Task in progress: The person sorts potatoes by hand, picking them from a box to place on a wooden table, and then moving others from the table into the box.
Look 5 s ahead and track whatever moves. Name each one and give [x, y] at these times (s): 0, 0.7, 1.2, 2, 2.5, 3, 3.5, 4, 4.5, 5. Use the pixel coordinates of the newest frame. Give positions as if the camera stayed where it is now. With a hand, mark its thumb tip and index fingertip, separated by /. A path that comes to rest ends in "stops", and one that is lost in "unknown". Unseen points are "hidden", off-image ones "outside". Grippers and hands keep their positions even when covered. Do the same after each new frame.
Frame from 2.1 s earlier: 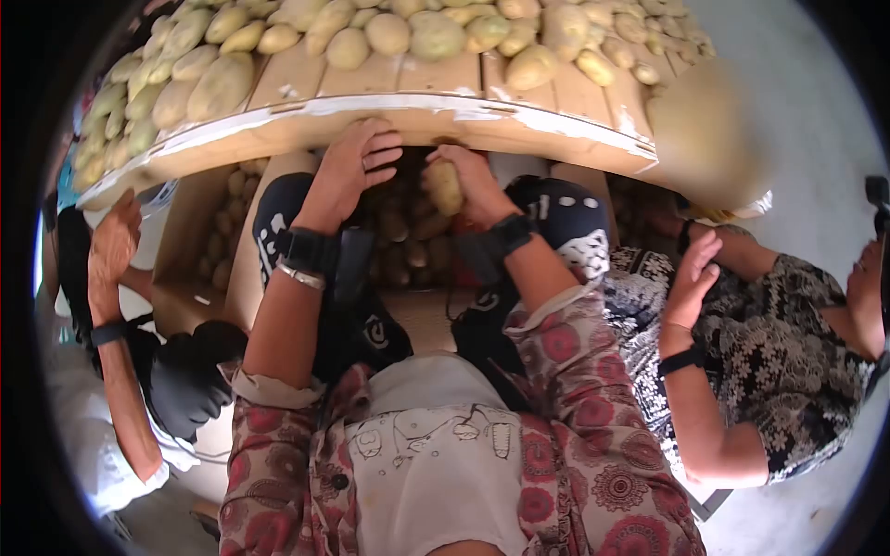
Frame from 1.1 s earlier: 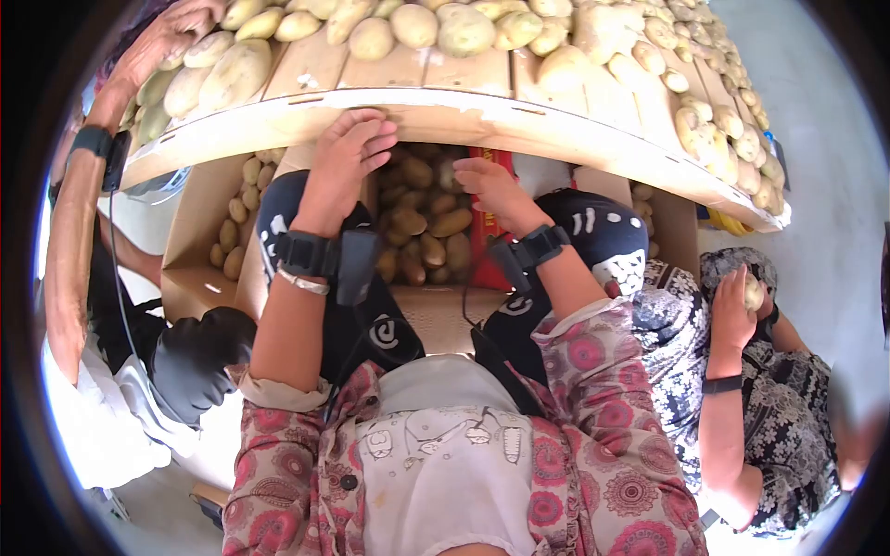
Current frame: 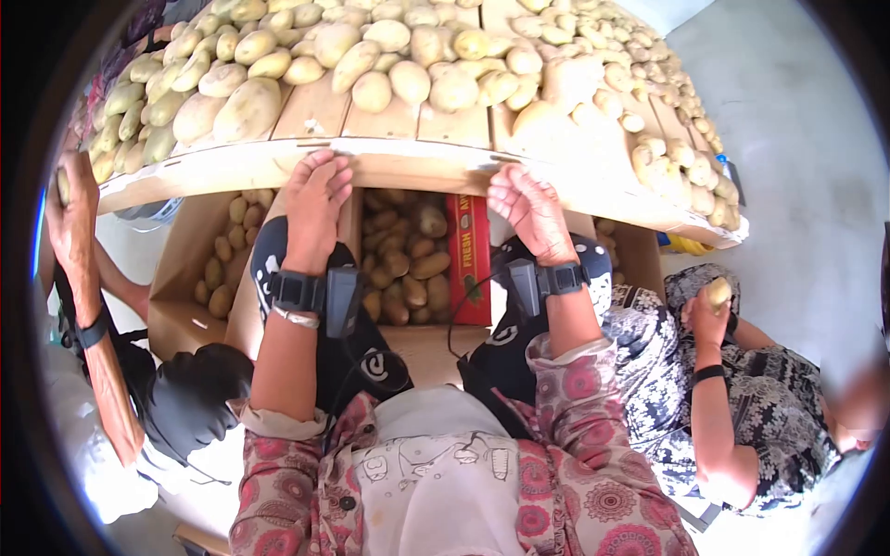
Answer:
long pale potato: [535, 122] [553, 126] [472, 200] hidden hidden hidden hidden hidden hidden hidden
small yellow potato: [590, 117] [590, 117] [590, 117] [590, 117] [610, 109] [600, 110] [470, 202] hidden hidden hidden
left hand: [331, 162]/[329, 154] [327, 167]/[331, 160] [344, 164]/[348, 159] [347, 165]/[350, 159] [346, 165]/[348, 159] [334, 161]/[339, 156] [354, 168]/[359, 162] [359, 170]/[364, 165] [378, 167]/[381, 163] [384, 170]/[387, 166]
right hand: [515, 174]/[507, 171] [543, 134]/[561, 118] [480, 186]/[460, 176] [409, 239]/[408, 224] [596, 120]/[617, 105] [585, 120]/[595, 116] [451, 196]/[452, 189] [441, 201]/[438, 215] [423, 202]/[414, 201] [489, 96]/[493, 80]

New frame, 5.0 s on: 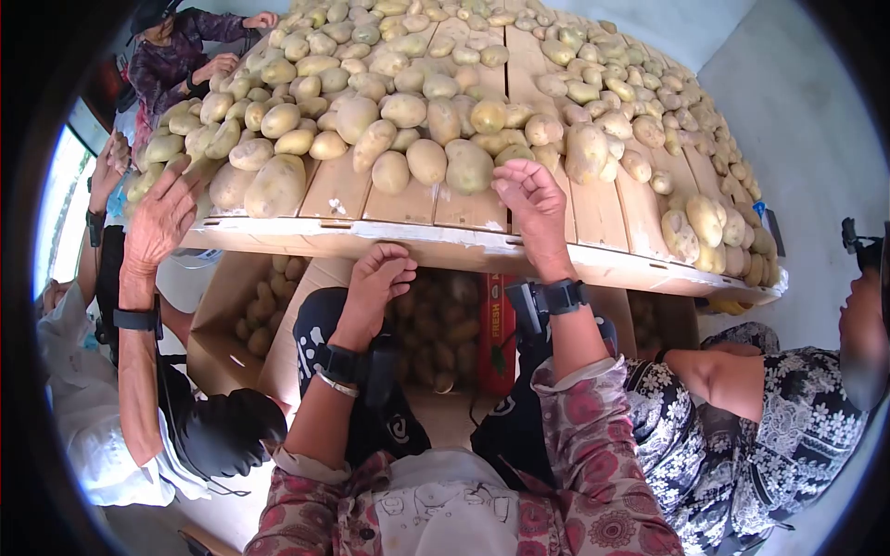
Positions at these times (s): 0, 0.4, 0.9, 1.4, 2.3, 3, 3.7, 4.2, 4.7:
large round greenish potato: [469, 167] [460, 168] [475, 168] [444, 296] [441, 275] [441, 274] [437, 286] [445, 341] [456, 359]
left hand: [402, 258]/[405, 254] [424, 269]/[426, 266] [444, 294]/[444, 286] [438, 282]/[458, 260] [395, 260]/[411, 247] [404, 256]/[442, 270] [428, 277]/[452, 269] [456, 354]/[462, 324] [450, 300]/[459, 283]
right hand: [498, 185]/[502, 166] [462, 179]/[471, 146] [483, 175]/[493, 139] [429, 308]/[421, 270] [446, 223]/[417, 229] [450, 238]/[422, 261] [453, 245]/[422, 263] [608, 179]/[561, 165] [616, 177]/[569, 160]

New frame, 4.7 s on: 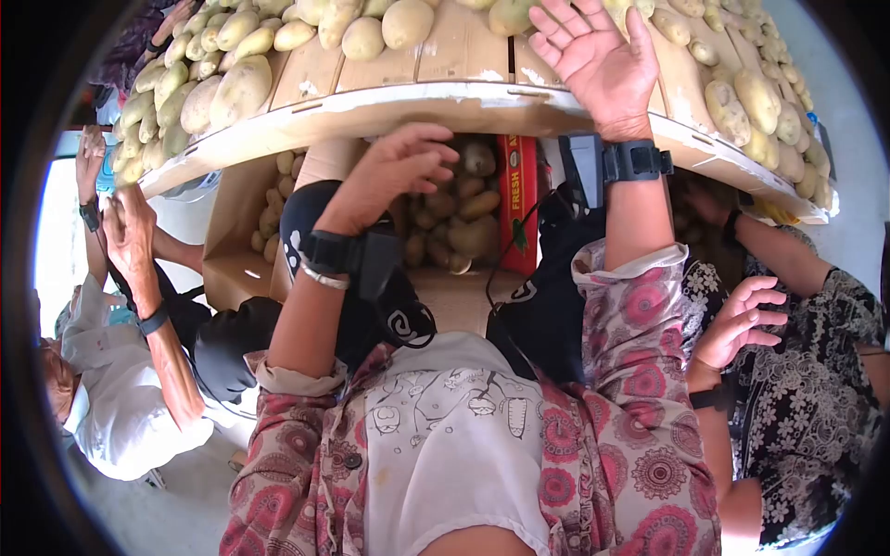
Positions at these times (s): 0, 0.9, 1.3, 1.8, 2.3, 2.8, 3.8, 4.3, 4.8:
smooth oval tan potato: [407, 22] [407, 22] [405, 27] [452, 22] [432, 55] [439, 67] hidden hidden hidden
left hand: [440, 164]/[453, 144] [297, 34]/[299, 31] [317, 27]/[317, 26] [370, 19]/[394, 27] [374, 15]/[425, 22] [358, 22]/[393, 32] [285, 30]/[292, 31] [363, 39]/[368, 15] [352, 44]/[342, 33]
right hand: [643, 13]/outside outside [388, 46]/outside outside outside [408, 67]/[417, 41] outside/[535, 7] outside/[527, 7] outside/[515, 13]

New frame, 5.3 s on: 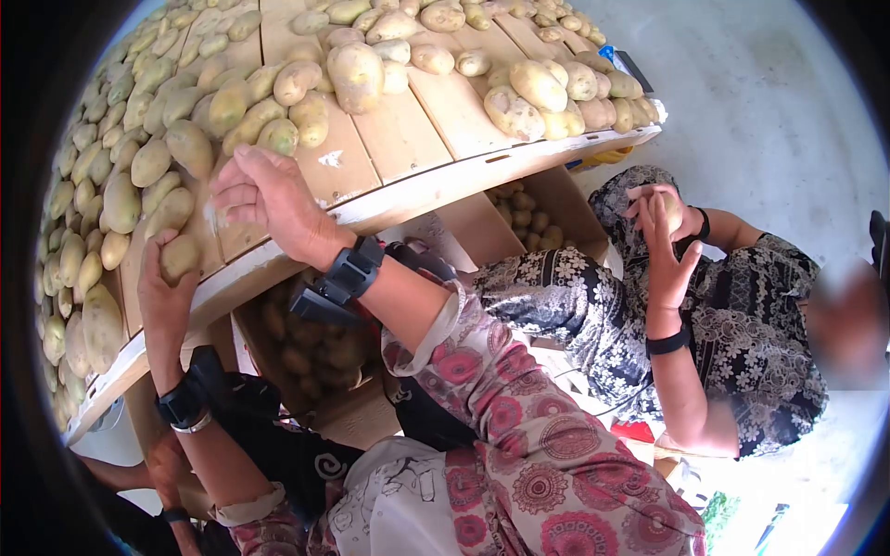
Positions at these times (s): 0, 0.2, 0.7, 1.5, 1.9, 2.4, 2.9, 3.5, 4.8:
rounded tan potato: [178, 259] [176, 258] [206, 271] [197, 287] [223, 344] hidden hidden hidden hidden
yellow-green blemished potato: [277, 139] [277, 139] [277, 139] [277, 139] [277, 139] [277, 139] [277, 139] [263, 184] [218, 277]
left hand: [189, 265]/[172, 235] [185, 264]/[169, 235] [166, 261]/[185, 246] [142, 261]/[149, 253] [104, 304]/[106, 293] [117, 278]/[123, 279] [127, 271]/[129, 262] [135, 263]/[138, 253] [165, 250]/[167, 240]
right hand: [247, 142]/[228, 181] [218, 168]/[209, 193] [182, 273]/[179, 236] [182, 276]/[183, 252] [194, 344]/[193, 335] [284, 130]/[242, 152] [315, 80]/[293, 88] [243, 192]/[260, 170] [206, 300]/[197, 266]

